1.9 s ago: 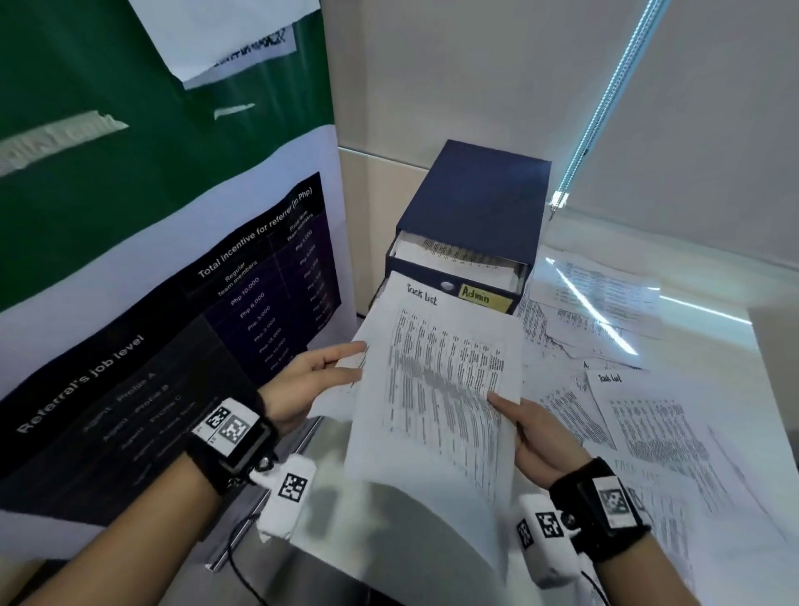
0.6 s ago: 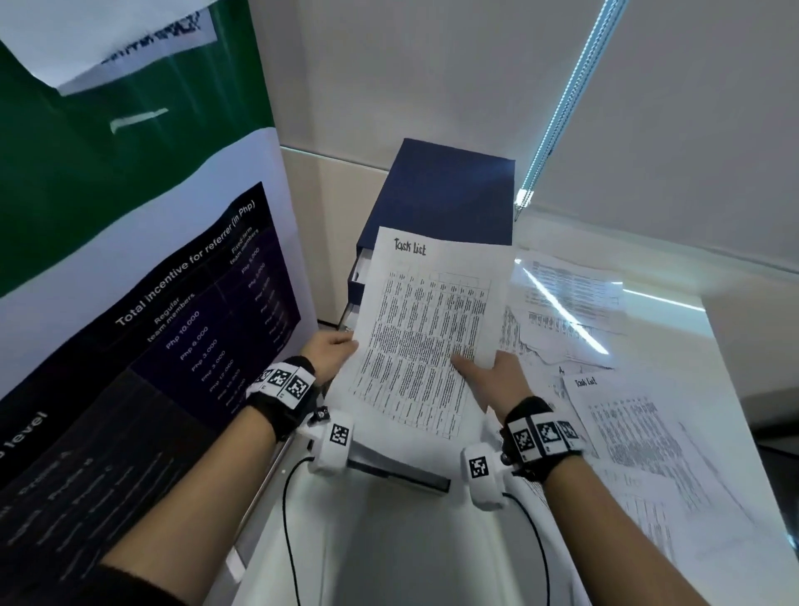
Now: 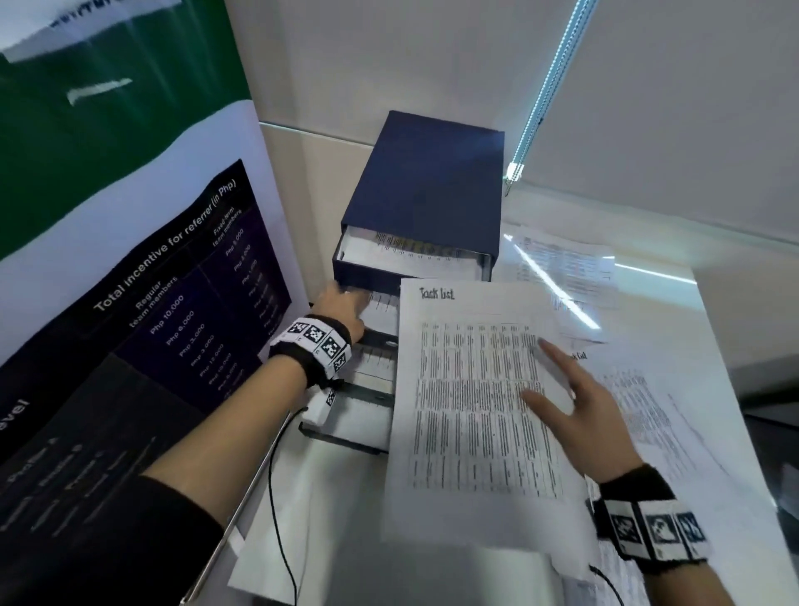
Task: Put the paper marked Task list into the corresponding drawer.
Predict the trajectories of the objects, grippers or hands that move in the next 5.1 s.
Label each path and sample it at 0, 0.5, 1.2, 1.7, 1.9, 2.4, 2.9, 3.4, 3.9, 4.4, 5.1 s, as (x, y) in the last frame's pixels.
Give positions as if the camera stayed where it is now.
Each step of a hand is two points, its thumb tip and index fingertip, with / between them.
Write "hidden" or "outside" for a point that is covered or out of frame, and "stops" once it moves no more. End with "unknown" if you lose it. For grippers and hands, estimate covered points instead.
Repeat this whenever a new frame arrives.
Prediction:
Task list paper: (481, 410) (370, 469) (390, 392) (395, 374) (397, 374) (387, 372) stops
bunch of Task list papers: (649, 431) (649, 431) (649, 431) (649, 431) (649, 431) (631, 549) (680, 526) (648, 494) (655, 473) (650, 396) (658, 374)
left hand: (354, 318)/(365, 299) (314, 445)/(314, 441) (343, 384)/(340, 364) (351, 366)/(354, 356) (352, 362)/(349, 354) (505, 429)/(508, 433) (591, 479)/(566, 462) (575, 458)/(568, 460) (585, 435)/(550, 430) (611, 392)/(585, 385) (632, 387)/(607, 367)
right hand: (523, 394)/(541, 338) (417, 474)/(413, 456) (438, 452)/(436, 438) (430, 390)/(430, 383) (445, 400)/(444, 385) (636, 509)/(668, 491) (659, 509)/(670, 515) (668, 454)/(695, 439) (682, 496)/(675, 477) (690, 420)/(690, 427) (689, 419)/(696, 436)

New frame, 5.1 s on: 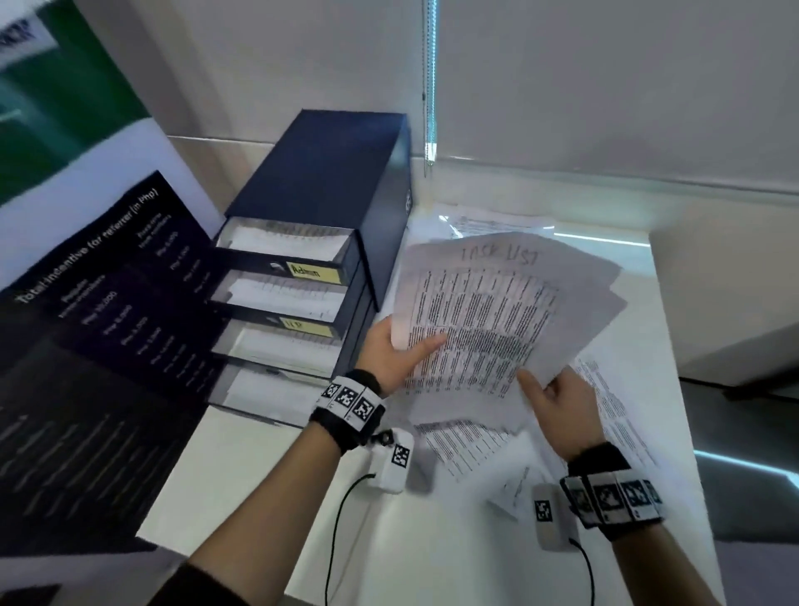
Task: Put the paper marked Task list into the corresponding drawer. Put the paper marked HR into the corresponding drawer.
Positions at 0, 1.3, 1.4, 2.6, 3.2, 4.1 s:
bunch of Task list papers: (484, 327) (263, 391) (263, 384) (272, 351) stops
bunch of HR papers: (468, 447) (468, 447) (468, 447) (435, 405) (462, 402) (485, 407)
left hand: (443, 339)/(431, 323) (157, 417)/(175, 402) (169, 400)/(181, 387) (326, 354)/(318, 363) (434, 392)/(387, 390) (426, 396)/(419, 381)
right hand: (519, 371)/(530, 389) (292, 389)/(293, 371) (265, 387)/(280, 373) (446, 407)/(483, 373) (497, 380)/(507, 411) (602, 349)/(610, 354)

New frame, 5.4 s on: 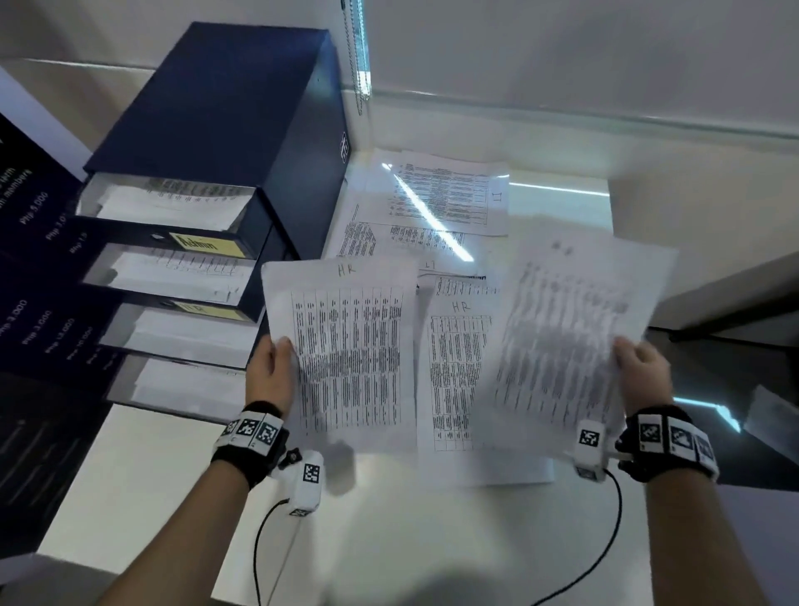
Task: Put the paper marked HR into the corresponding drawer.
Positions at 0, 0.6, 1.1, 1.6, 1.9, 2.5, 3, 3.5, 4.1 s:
bunch of HR papers: (350, 356) (428, 382) (445, 387) (445, 380) (340, 340) (116, 362) (138, 338) (130, 331) (175, 331)
left hand: (283, 340)/(291, 352) (374, 338)/(359, 331) (410, 367)/(390, 341) (406, 351)/(403, 347) (272, 318)/(270, 295) outside outside outside (6, 344)/(22, 309)
right hand: (620, 340)/(608, 349) (523, 358)/(525, 365) (485, 390)/(510, 356) (488, 355)/(537, 334) (380, 325)/(426, 293) (153, 330)/(164, 283) (135, 325)/(165, 299) (134, 367)/(131, 332) (138, 358)/(177, 321)

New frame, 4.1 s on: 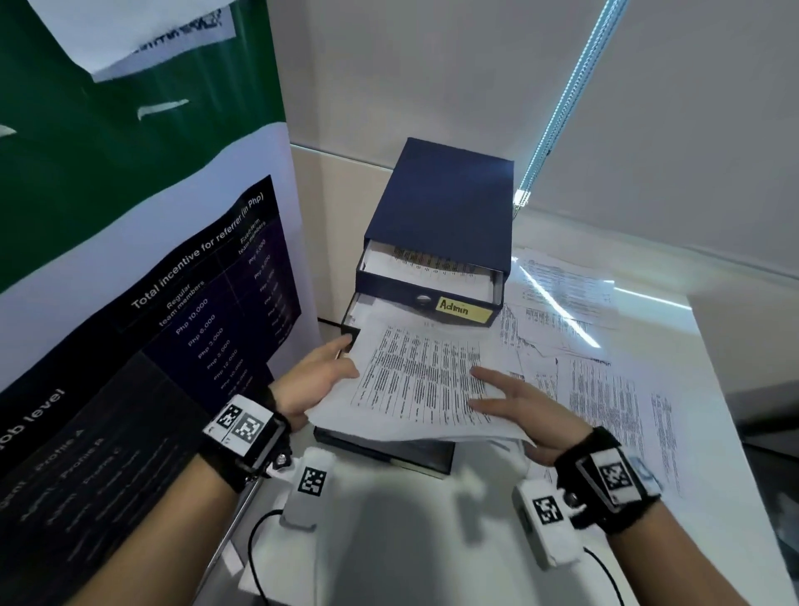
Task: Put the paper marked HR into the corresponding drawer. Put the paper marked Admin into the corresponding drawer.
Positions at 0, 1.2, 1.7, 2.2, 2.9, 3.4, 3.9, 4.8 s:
bunch of HR papers: (418, 377) (423, 328) stops
bunch of Admin papers: (602, 402) (608, 423) (610, 438) (698, 458) (620, 419) (633, 370) (506, 381) (395, 360)
left hand: (360, 373)/(374, 345) (526, 329)/(532, 327) (561, 422)/(533, 407) (565, 428)/(571, 423) (603, 421)/(593, 416) (615, 366)/(612, 375) (496, 421)/(468, 396) (291, 380)/(287, 345)
right hand: (469, 398)/(467, 371) (632, 438)/(657, 434) (639, 475)/(654, 470) (719, 502)/(721, 500) (659, 431)/(670, 411) (674, 407)/(679, 392) (564, 404)/(580, 366) (472, 380)/(468, 349)

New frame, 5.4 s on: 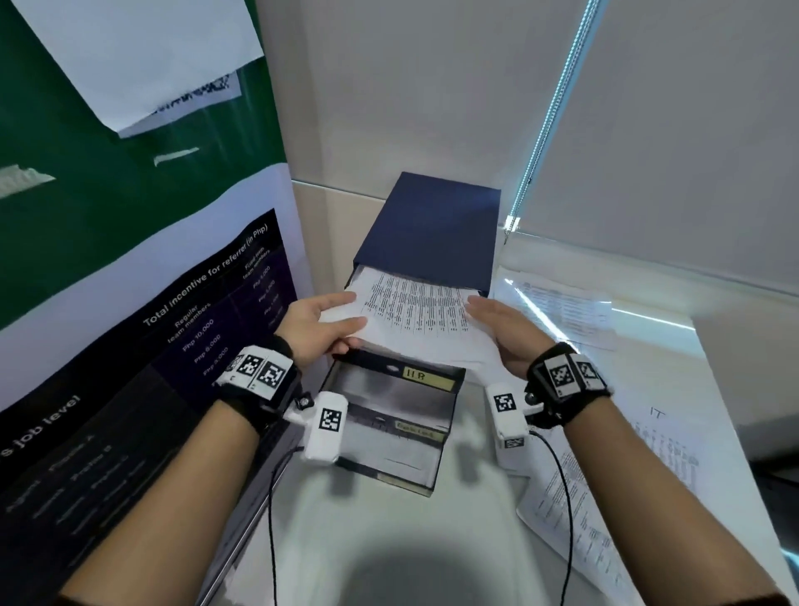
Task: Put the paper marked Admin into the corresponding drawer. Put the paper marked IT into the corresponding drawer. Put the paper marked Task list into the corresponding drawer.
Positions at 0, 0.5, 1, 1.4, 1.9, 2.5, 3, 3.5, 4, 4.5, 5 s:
bunch of Admin papers: (418, 312) (418, 292) stops
IT paper: (664, 456) (664, 456) (644, 485) (632, 482) (650, 499) (663, 421) (579, 402) (408, 497) (366, 489) (377, 447) (383, 443)
bunch of Task list papers: (574, 519) (574, 519) (574, 519) (579, 495) (560, 477) (564, 497) (597, 505) (597, 505) (597, 505) (597, 505) (566, 478)
left hand: (360, 322)/(354, 298) (389, 290)/(385, 279) (565, 380)/(572, 369) (576, 448)/(559, 438) (557, 439)/(530, 425) (545, 445)/(523, 435) (573, 402)/(536, 387) (353, 483)/(353, 436) (320, 497)/(313, 472) (332, 450)/(332, 437) (462, 464)/(466, 461)
right hand: (465, 306)/(463, 302) (462, 303)/(458, 294) (671, 489)/(712, 492) (676, 499)/(719, 482) (696, 518)/(705, 520) (722, 447)/(715, 445) (640, 433)/(632, 426) (468, 527)/(451, 497) (426, 503)/(413, 481) (417, 481)/(411, 475) (554, 477)/(564, 471)

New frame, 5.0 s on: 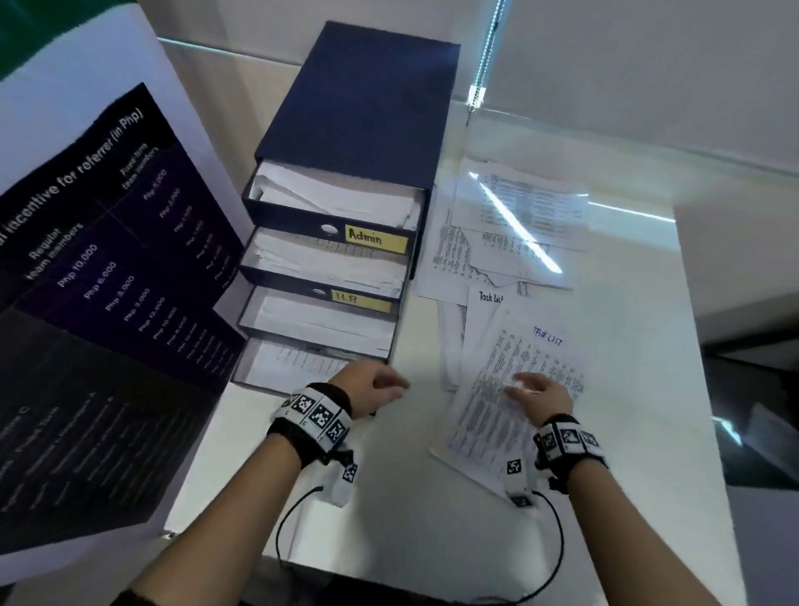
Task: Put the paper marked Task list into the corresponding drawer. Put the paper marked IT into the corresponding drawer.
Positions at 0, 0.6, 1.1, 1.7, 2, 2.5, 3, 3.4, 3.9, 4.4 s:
bunch of Task list papers: (512, 397) (545, 392) (614, 291) (449, 301) (308, 387) (250, 471) (291, 412) (314, 348) (341, 327) (316, 334)
left hand: (400, 391)/(407, 386) (510, 367)/(491, 358) (559, 296)/(543, 295) (380, 269)/(385, 293) (255, 346)/(243, 327) (195, 405)/(202, 371) (232, 362)/(233, 332) (261, 333)/(264, 319) (299, 320)/(305, 311) (512, 292)/(524, 275)
right hand: (504, 392)/(516, 383) (555, 384)/(563, 383) (634, 319)/(647, 313) (485, 318)/(503, 288) (351, 379)/(364, 336) (303, 431)/(297, 410) (344, 399)/(334, 400) (355, 378)/(370, 386) (402, 331)/(405, 342) (557, 298)/(564, 279)

